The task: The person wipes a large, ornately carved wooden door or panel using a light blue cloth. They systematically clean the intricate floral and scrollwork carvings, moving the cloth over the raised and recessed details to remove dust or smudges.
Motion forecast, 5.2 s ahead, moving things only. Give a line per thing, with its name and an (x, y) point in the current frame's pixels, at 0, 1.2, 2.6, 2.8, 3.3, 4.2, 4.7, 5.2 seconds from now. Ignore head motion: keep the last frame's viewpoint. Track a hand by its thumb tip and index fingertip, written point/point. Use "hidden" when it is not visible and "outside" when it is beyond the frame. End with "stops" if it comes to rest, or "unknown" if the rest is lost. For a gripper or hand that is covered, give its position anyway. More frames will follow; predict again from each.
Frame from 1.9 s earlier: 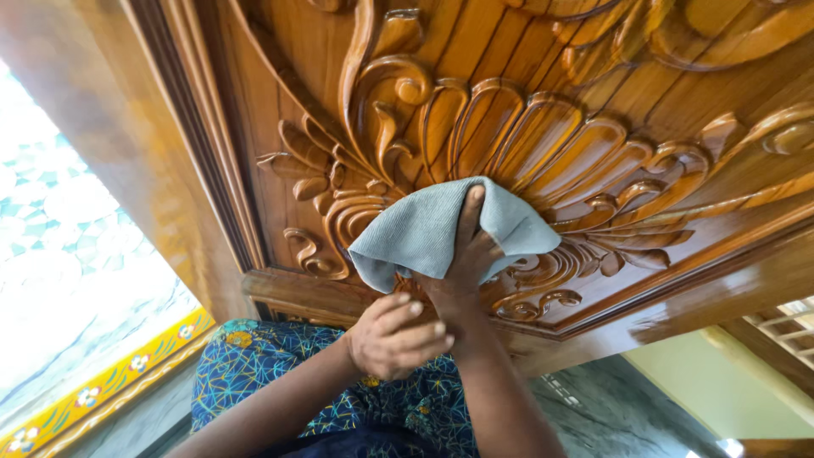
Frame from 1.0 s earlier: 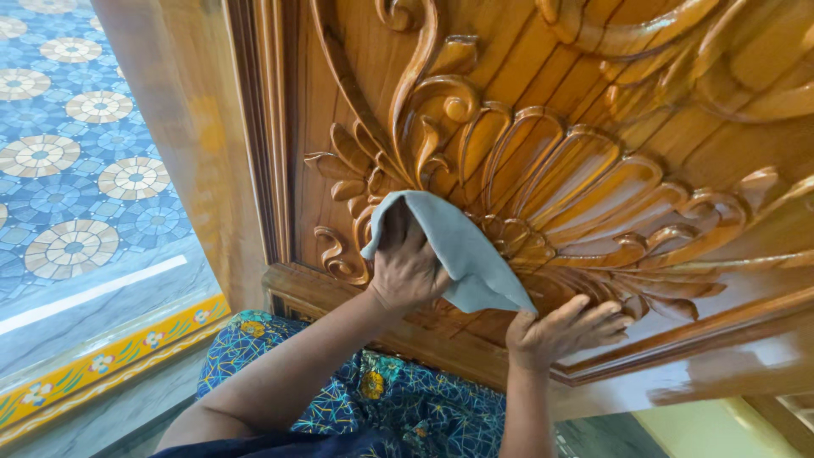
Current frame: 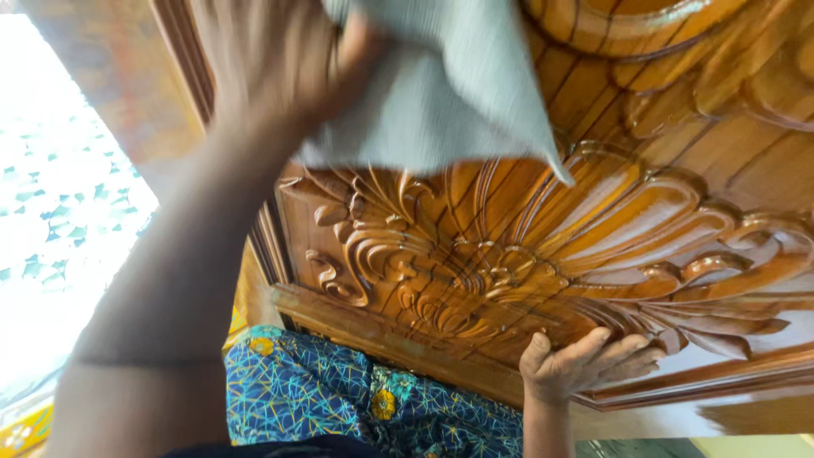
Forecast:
light blue cloth: hidden (342, 290) (532, 86) (530, 99) (443, 266) (303, 219) (355, 89) (529, 95)
right hand: (544, 337)/(608, 328) (543, 334)/(609, 328) (532, 332)/(598, 335) (531, 334)/(595, 335) (534, 333)/(596, 333) (536, 340)/(597, 339) stops

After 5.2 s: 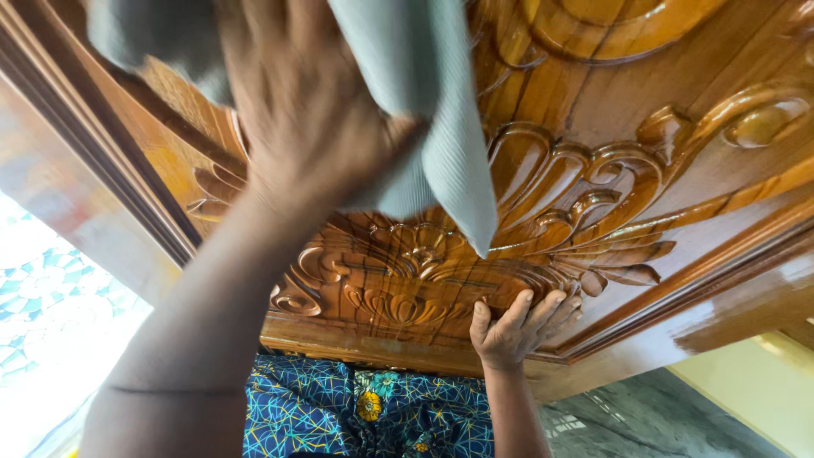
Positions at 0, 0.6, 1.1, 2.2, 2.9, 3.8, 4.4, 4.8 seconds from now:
light blue cloth: (362, 89) (396, 247) (352, 284) (442, 95) (462, 278) (384, 311) (549, 117) (665, 97)
left hand: (449, 90)/outside (429, 264)/(438, 228) (377, 298)/(381, 268) (543, 99)/outside (469, 302)/(485, 261) (351, 339)/(366, 312) (301, 251)/(269, 211) (297, 259)/(263, 217)
right hand: (481, 305)/(530, 292) (479, 314)/(530, 291) (483, 304)/(530, 289) (480, 306)/(528, 292) (479, 312)/(513, 282) (366, 340)/(393, 291) (383, 107)/outside (618, 46)/outside

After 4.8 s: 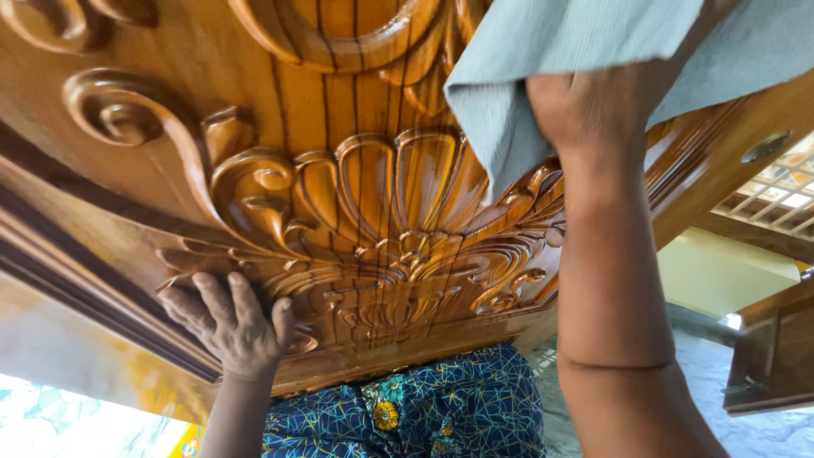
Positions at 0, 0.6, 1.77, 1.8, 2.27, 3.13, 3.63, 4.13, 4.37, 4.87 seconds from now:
light blue cloth: (598, 57) (568, 190) (503, 279) (508, 274) (662, 106) (645, 159) (563, 260) (495, 300) (494, 289) (558, 102)
left hand: (283, 302)/(235, 271) (275, 306)/(222, 275) (284, 300)/(235, 271) (284, 300)/(235, 271) (286, 302)/(238, 273) (278, 310)/(227, 285) (282, 308)/(231, 281) (289, 302)/(239, 274) (296, 297)/(250, 272) (300, 301)/(260, 274)
right hand: (547, 18)/outside (488, 199)/(527, 171) (455, 281)/(478, 258) (460, 273)/(483, 250) (611, 102)/(645, 67) (568, 165)/(591, 145) (505, 265)/(521, 249) (456, 304)/(468, 288) (450, 292)/(458, 275) (476, 124)/(514, 68)

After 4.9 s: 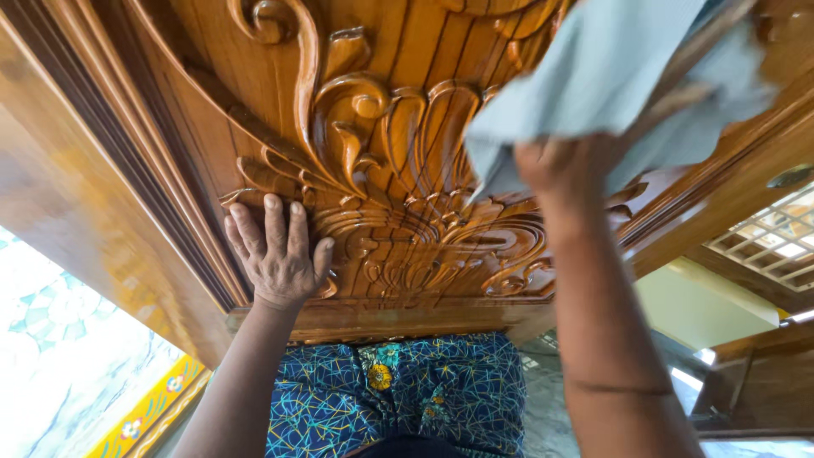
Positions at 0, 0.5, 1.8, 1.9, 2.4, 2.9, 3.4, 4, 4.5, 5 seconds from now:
light blue cloth: (617, 89) (612, 53) (469, 221) (458, 227) (473, 163) (447, 92) (414, 251) (374, 292) (284, 181) (300, 117)
left hand: (327, 237)/(296, 204) (328, 239)/(295, 206) (468, 275)/(451, 220) (472, 266)/(454, 216) (521, 186)/(516, 123) (429, 102)/(410, 27) (427, 259)/(420, 230) (392, 302)/(378, 285) (349, 184)/(284, 117) (301, 102)/(198, 38)
right hand: (534, 97)/(583, 50) (533, 9)/outside (445, 259)/(458, 219) (471, 259)/(502, 222) (569, 238)/(629, 208) (567, 235)/(627, 206) (562, 231)/(619, 202) (566, 229)/(623, 198) (570, 237)/(626, 205) (572, 236)/(632, 208)

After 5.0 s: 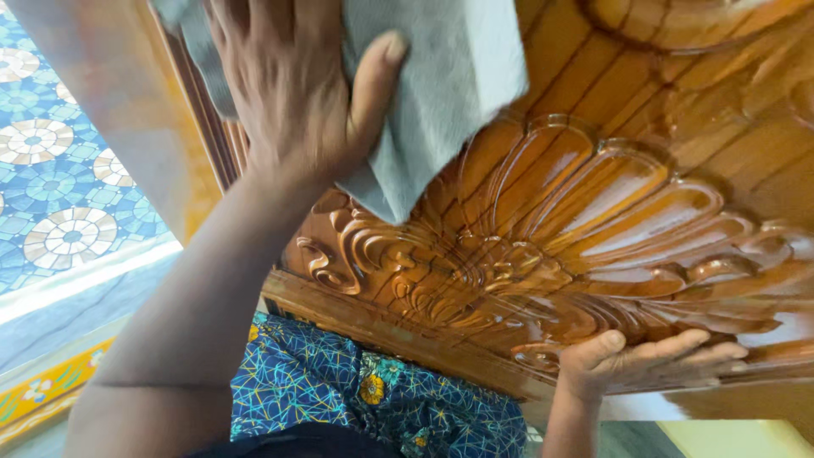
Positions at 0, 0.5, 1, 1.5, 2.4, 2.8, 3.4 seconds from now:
light blue cloth: (388, 89) (317, 221) (324, 228) (317, 282) (413, 90) (467, 185) (518, 272)
left hand: (395, 74)/outside (371, 248)/(351, 200) (369, 255)/(348, 207) (345, 314)/(337, 275) (503, 131)/(480, 22) unknown
right hand: (623, 334)/(709, 333) (615, 323)/(693, 316) (619, 323)/(696, 319) (624, 331)/(706, 328) (624, 336)/(709, 335) (626, 343)/(706, 342) (617, 341)/(691, 338)

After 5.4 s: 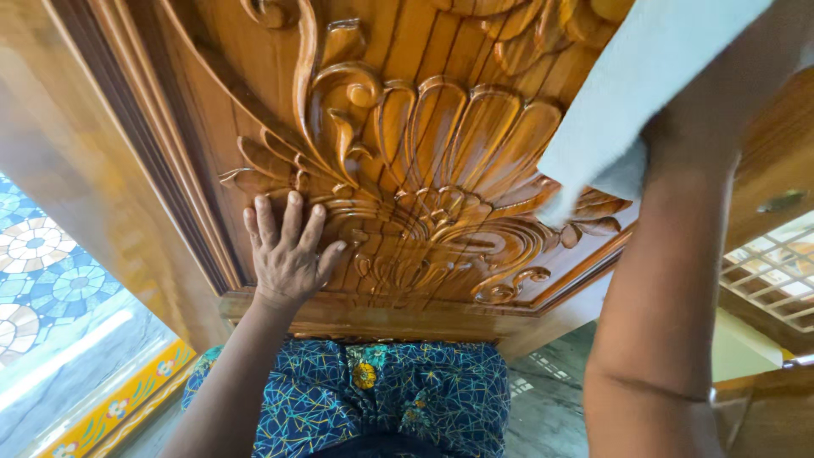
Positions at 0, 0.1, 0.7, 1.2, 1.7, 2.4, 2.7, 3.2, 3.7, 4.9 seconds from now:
light blue cloth: hidden (663, 135) (508, 253) (465, 300) (483, 298) (652, 140) (605, 121) (535, 92) (422, 189) (372, 284)
left hand: (342, 241)/(321, 203) (341, 241)/(321, 207) (336, 247)/(311, 215) (336, 246)/(315, 214) (339, 246)/(320, 213) (342, 247)/(326, 215) (343, 248)/(327, 216) (343, 250)/(325, 218) (327, 254)/(315, 220) (401, 297)/(393, 261)

